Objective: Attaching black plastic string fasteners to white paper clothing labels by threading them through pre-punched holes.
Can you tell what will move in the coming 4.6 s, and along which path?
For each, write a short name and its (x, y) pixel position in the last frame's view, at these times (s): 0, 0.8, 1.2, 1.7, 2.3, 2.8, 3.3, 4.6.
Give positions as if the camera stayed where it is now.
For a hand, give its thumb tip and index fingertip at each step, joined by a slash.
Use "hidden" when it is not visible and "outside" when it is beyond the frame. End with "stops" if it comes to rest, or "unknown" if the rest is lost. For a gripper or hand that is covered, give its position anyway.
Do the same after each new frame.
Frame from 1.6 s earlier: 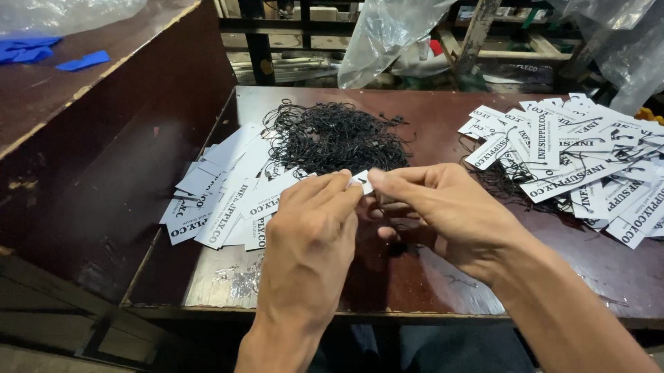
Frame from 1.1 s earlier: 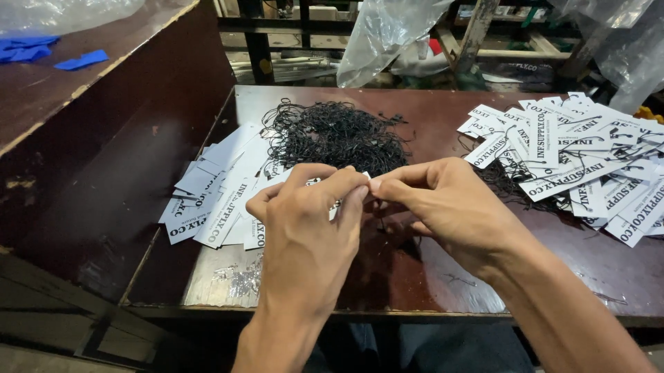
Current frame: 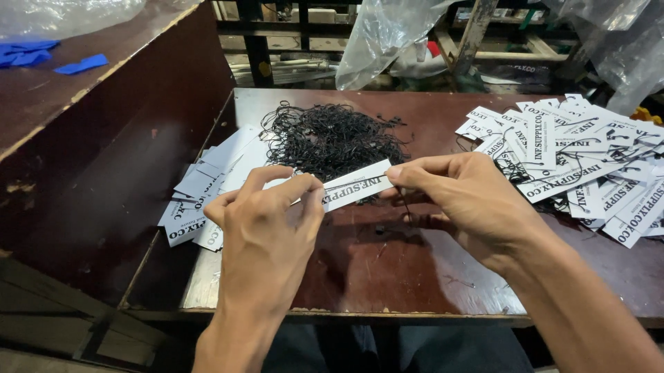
white paper clothing label: (351, 188) (365, 170) (377, 162) (385, 166) (444, 156) (579, 133) (529, 154) (529, 154)
black string fastener: (368, 180) (348, 176) (348, 173) (350, 180) (443, 159) (586, 133) hidden hidden
black string fastener: hidden hidden hidden hidden hidden (588, 181) (555, 161) (405, 189)
left hand: (318, 197)/(325, 207) (278, 200)/(284, 195) (264, 201)/(269, 194) (253, 202)/(256, 195) (304, 225)/(307, 209) (305, 226)/(308, 210) (303, 224)/(305, 215) (310, 196)/(313, 199)
right hand: (385, 174)/(382, 180) (407, 160)/(402, 165) (421, 155)/(417, 159) (435, 156)/(429, 157) (486, 154)/(483, 156) (626, 153)/(629, 155) (558, 141)/(569, 151) (408, 185)/(413, 190)

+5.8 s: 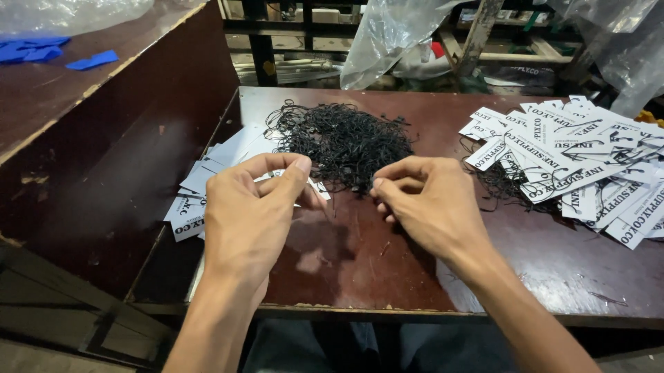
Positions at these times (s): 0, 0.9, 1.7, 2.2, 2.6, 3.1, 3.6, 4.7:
white paper clothing label: (307, 192) (307, 192) (307, 192) (307, 192) (283, 201) (259, 192) (316, 201) (322, 199)
black string fastener: (370, 190) (367, 189) (404, 185) (401, 188) (396, 187) (359, 189) (359, 195) (358, 196)
left hand: (308, 159)/(317, 171) (290, 156)/(297, 165) (321, 185)/(330, 187) (248, 207)/(240, 177) (286, 211)/(277, 181) (271, 199)/(250, 175) (326, 211)/(309, 184) (330, 199)/(331, 174)
right hand: (375, 186)/(371, 183) (370, 184)/(365, 191) (408, 175)/(404, 169) (406, 179)/(405, 175) (401, 182)/(392, 180) (360, 188)/(354, 182) (354, 185)/(347, 173) (351, 181)/(348, 175)

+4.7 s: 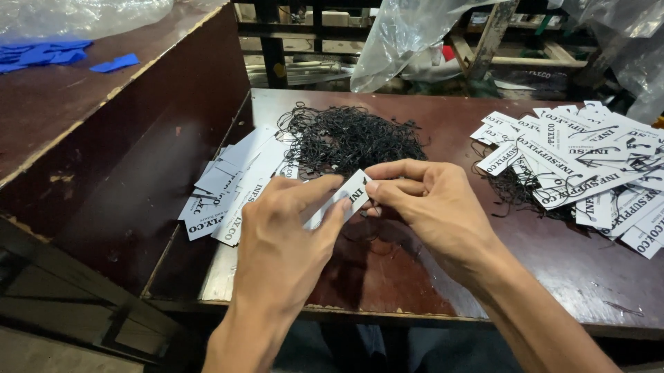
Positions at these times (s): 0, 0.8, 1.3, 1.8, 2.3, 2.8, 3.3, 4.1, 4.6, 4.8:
white paper clothing label: (338, 203) (344, 199) (351, 203) (363, 197) (370, 193) (379, 182) (391, 173) (449, 189) (558, 137) (582, 133)
black string fastener: (369, 199) (365, 197) (359, 192) (357, 195) (358, 192) (354, 191) (359, 185) (439, 191) (560, 139) (585, 135)
left hand: (342, 202)/(343, 178) (354, 192)/(362, 194) (333, 202)/(342, 196) (321, 206)/(326, 209) (305, 211)/(310, 209) (279, 210)/(281, 207) (264, 213)/(267, 210) (288, 221)/(285, 202) (292, 225)/(289, 210) (291, 225)/(288, 209)
right hand: (363, 184)/(360, 178) (366, 190)/(359, 183) (375, 184)/(372, 175) (388, 179)/(386, 171) (399, 184)/(398, 178) (409, 180)/(409, 178) (430, 169)/(426, 170) (482, 169)/(477, 169) (607, 138)/(610, 143) (627, 138)/(637, 139)

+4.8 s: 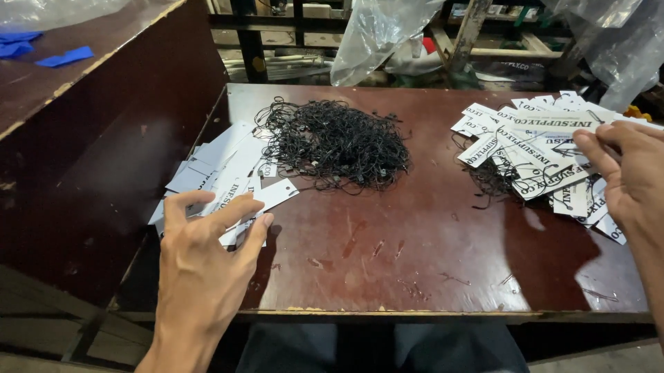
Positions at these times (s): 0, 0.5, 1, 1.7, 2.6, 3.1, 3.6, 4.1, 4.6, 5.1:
white paper clothing label: (555, 122) (533, 136) stops
black string fastener: hidden hidden hidden (334, 192) (333, 196) (346, 210) (348, 236) (361, 208) (360, 200) (348, 196)
left hand: (267, 224)/(264, 208) (268, 223)/(264, 210) (305, 218)/(305, 209) (327, 206)/(332, 194) (331, 182)/(342, 195) (344, 221)/(339, 207) (365, 239)/(366, 233) (373, 234)/(384, 252) (358, 232)/(368, 243) (321, 207)/(324, 217)
right hand: (599, 126)/(608, 127) (588, 144)/(592, 145) (425, 176)/(425, 169) (340, 185)/(336, 190) (330, 194)/(332, 209) (343, 211)/(353, 203) (346, 226)/(351, 213) (347, 184)/(338, 164) (372, 151)/(374, 135) (404, 175)/(399, 172)

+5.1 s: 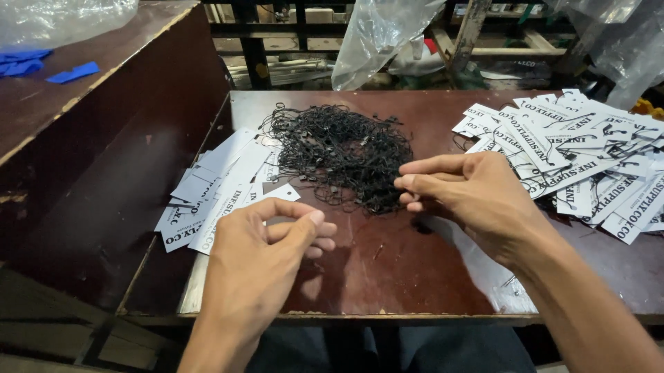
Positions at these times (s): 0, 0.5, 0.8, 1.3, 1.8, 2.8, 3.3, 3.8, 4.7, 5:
black string fastener: (348, 202) (262, 177) (252, 168) (205, 138) (306, 213) (360, 144) (342, 122) (334, 134) (348, 156) (365, 157)
tangled pile of black string fasteners: (344, 155) (342, 156) (344, 156) (335, 163) (330, 165) (362, 172) (360, 168) (343, 155) stops
left hand: (320, 214)/(324, 224) (245, 171)/(250, 177) (233, 163)/(237, 172) (177, 121)/(183, 135) (309, 208)/(297, 194) (357, 133)/(369, 131) (339, 113)/(346, 113) (325, 138)/(329, 128) (328, 145)/(323, 83) (344, 145)/(336, 104)
right hand: (403, 180)/(398, 177) (387, 187)/(386, 178) (405, 153)/(399, 145) (361, 182)/(353, 170) (353, 173)/(349, 167) (376, 180)/(370, 159) (400, 167)/(393, 161) (423, 137)/(413, 123) (357, 159)/(347, 155) (377, 163)/(366, 163)

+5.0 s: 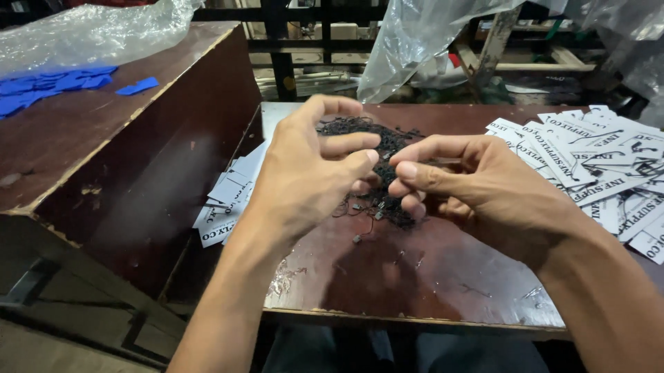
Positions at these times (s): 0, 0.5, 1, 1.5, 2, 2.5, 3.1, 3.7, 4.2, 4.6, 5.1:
white paper clothing label: (300, 204) (300, 204) (300, 204) (298, 209) (310, 192) (362, 238) (409, 265) (431, 249) (420, 260) (437, 304) (433, 337)
black string fastener: (390, 166) (433, 163) (438, 175) (426, 173) (425, 172) (399, 200) (420, 221) (423, 227) (414, 223) (419, 221) (419, 232)
left hand: (372, 154)/(365, 117) (272, 190)/(272, 173) (259, 189)/(249, 174) (303, 211)/(299, 190) (300, 186)/(307, 197) (360, 212)/(366, 167) (403, 216)/(403, 196) (410, 214)/(412, 194) (403, 224)/(411, 201) (410, 239)/(413, 215) (415, 255)/(417, 233)
right hand: (402, 172)/(390, 172) (439, 155)/(427, 145) (442, 169)/(432, 162) (427, 179)/(416, 170) (426, 176)/(414, 171) (401, 199)/(396, 198) (410, 210)/(397, 216) (420, 223)/(404, 216) (411, 220)/(400, 218) (416, 218)/(404, 228) (419, 233)/(410, 211)

